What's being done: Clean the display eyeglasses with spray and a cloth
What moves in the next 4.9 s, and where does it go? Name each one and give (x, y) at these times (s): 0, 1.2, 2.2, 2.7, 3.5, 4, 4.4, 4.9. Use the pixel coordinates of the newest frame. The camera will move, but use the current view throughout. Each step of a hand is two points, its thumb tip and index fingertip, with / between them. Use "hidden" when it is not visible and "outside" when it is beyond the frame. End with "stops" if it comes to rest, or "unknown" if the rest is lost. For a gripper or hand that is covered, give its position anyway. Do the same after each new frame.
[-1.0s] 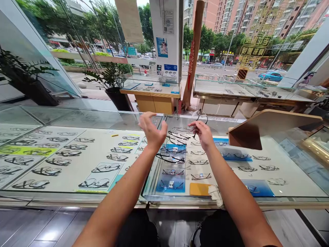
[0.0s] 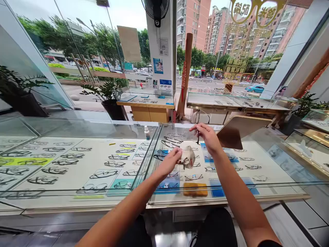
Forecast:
beige cleaning cloth: (187, 157) (186, 164) (192, 164) (189, 164) (172, 173) (173, 175) (175, 172) (180, 151)
thin dark-rimmed eyeglasses: (199, 126) (199, 141) (204, 137) (208, 138) (193, 157) (184, 161) (185, 160) (179, 155)
left hand: (184, 151)/(181, 156) (176, 153)/(172, 158) (185, 172)/(188, 164) (180, 160)/(176, 163) (174, 146)/(166, 154) (180, 148)/(178, 150) (182, 149)/(176, 154) (178, 146)/(175, 153)
right hand: (196, 126)/(192, 131) (197, 142)/(192, 147) (207, 142)/(204, 147) (209, 141)/(205, 144) (193, 157)/(189, 164) (182, 161)/(178, 169) (184, 162)/(180, 169) (179, 157)/(176, 163)

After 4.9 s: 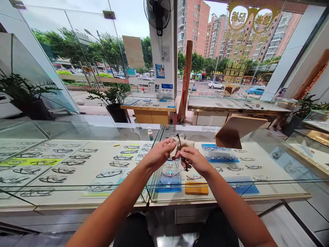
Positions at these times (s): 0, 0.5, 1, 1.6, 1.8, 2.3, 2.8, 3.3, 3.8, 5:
beige cleaning cloth: (181, 145) (183, 140) (181, 123) (180, 127) (178, 130) (177, 130) (177, 130) (173, 129) (180, 138) (172, 133)
thin dark-rimmed eyeglasses: (180, 151) (180, 144) (177, 127) (176, 129) (174, 130) (173, 132) (174, 132) (180, 129) (183, 129) (175, 121)
left hand: (179, 142)/(177, 149) (178, 137)/(177, 142) (178, 128)/(176, 123) (177, 129)/(176, 126) (174, 127)/(174, 130) (175, 129)/(173, 130) (176, 130)/(174, 130) (169, 123)/(174, 126) (181, 131)/(182, 139) (174, 127)/(172, 131)
right hand: (180, 152)/(177, 158) (179, 148)/(176, 154) (179, 131)/(178, 132) (177, 133)/(176, 133) (175, 135)/(174, 133) (175, 136)/(174, 135) (175, 135)/(174, 135) (181, 130)/(181, 132) (183, 128)/(183, 129) unknown

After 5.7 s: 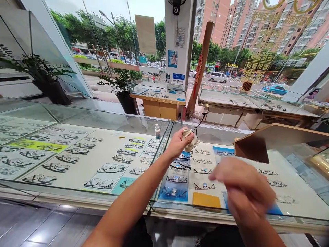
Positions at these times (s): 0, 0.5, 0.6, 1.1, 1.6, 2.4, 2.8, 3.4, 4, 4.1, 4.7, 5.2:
beige cleaning cloth: (190, 139) (193, 145) (194, 144) (194, 147) (195, 148) (196, 148) (196, 150) (197, 148) (199, 151) (198, 149) (130, 151) (117, 160)
thin dark-rimmed eyeglasses: (196, 127) (202, 132) (202, 132) (202, 132) (202, 132) (202, 134) (204, 136) (202, 133) (208, 135) (213, 134) (210, 134) (194, 141)
left hand: (195, 134)/(189, 138) (201, 144)/(194, 145) (200, 141)/(194, 144) (201, 143)/(202, 138) (202, 144)/(202, 138) (201, 140)/(201, 145) (199, 140)/(203, 146) (205, 150)/(204, 140) (200, 138)/(202, 144) (196, 133)/(197, 140) (137, 126)/(141, 131) (180, 145)/(175, 126)
right hand: (223, 188)/(215, 183) (200, 137)/(197, 139) (200, 138)/(198, 139) (201, 137)/(197, 137) (202, 137)/(198, 138) (202, 139)/(200, 144) (204, 137)/(200, 138) (202, 137)/(200, 139) (208, 134)/(205, 136) (215, 132)/(212, 134) (212, 134)/(211, 136) (203, 141)/(201, 145)

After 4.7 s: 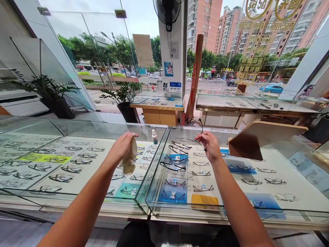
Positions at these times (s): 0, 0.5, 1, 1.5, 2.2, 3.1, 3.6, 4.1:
beige cleaning cloth: (130, 156) (118, 165) stops
thin dark-rimmed eyeglasses: (200, 134) (185, 142) (182, 142) (188, 126) (183, 110) stops
left hand: (134, 132)/(138, 137) (173, 146)/(167, 129) (186, 148)/(181, 133) (184, 129)/(174, 115) (179, 114)/(167, 104) (182, 114)/(168, 107) stops
right hand: (202, 135)/(201, 137) (193, 141)/(192, 145) (192, 145)/(192, 148) (203, 119)/(198, 121) (190, 118)/(200, 106) (191, 115)/(204, 107) stops

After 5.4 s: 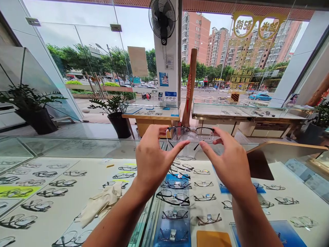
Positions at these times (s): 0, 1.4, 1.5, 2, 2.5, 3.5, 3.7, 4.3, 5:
left hand: (189, 141)/(169, 130) (190, 140)/(173, 131) (190, 140)/(173, 131) (189, 140)/(171, 128) (189, 140)/(173, 131) (186, 139)/(168, 122) (185, 138)/(168, 122) (186, 138)/(170, 121) (188, 142)/(179, 123)
right hand: (202, 141)/(211, 128) (204, 140)/(216, 127) (204, 140)/(215, 127) (202, 139)/(214, 127) (203, 140)/(214, 128) (219, 128)/(213, 125) (219, 128)/(212, 125) (219, 128)/(210, 126) (213, 133)/(209, 130)

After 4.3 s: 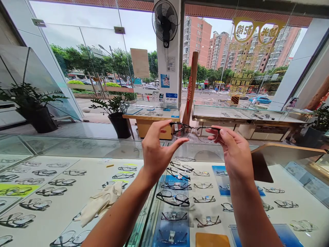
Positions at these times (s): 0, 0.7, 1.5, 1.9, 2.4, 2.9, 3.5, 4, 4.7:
thin dark-rimmed eyeglasses: (193, 132) (196, 137) (190, 140) (193, 146) (192, 133) (190, 161) (183, 197) (183, 187) (184, 189)
thick black-framed eyeglasses: (173, 199) (173, 199) (173, 199) (173, 199) (173, 199) (173, 199) (173, 199) (173, 199) (180, 209)
left hand: (187, 138)/(173, 122) (190, 143)/(181, 124) (191, 152)/(186, 129) (189, 154)/(185, 128) (196, 146)/(194, 149) (190, 160)/(185, 164) (170, 211)/(171, 211) (176, 196)/(176, 198) (178, 209)/(177, 207)
right hand: (220, 129)/(211, 127) (214, 134)/(210, 131) (201, 146)/(200, 150) (197, 150)/(198, 153) (198, 141)/(195, 144) (213, 148)/(225, 167) (205, 154)/(233, 172) (199, 156)/(225, 172) (189, 167)/(208, 177)

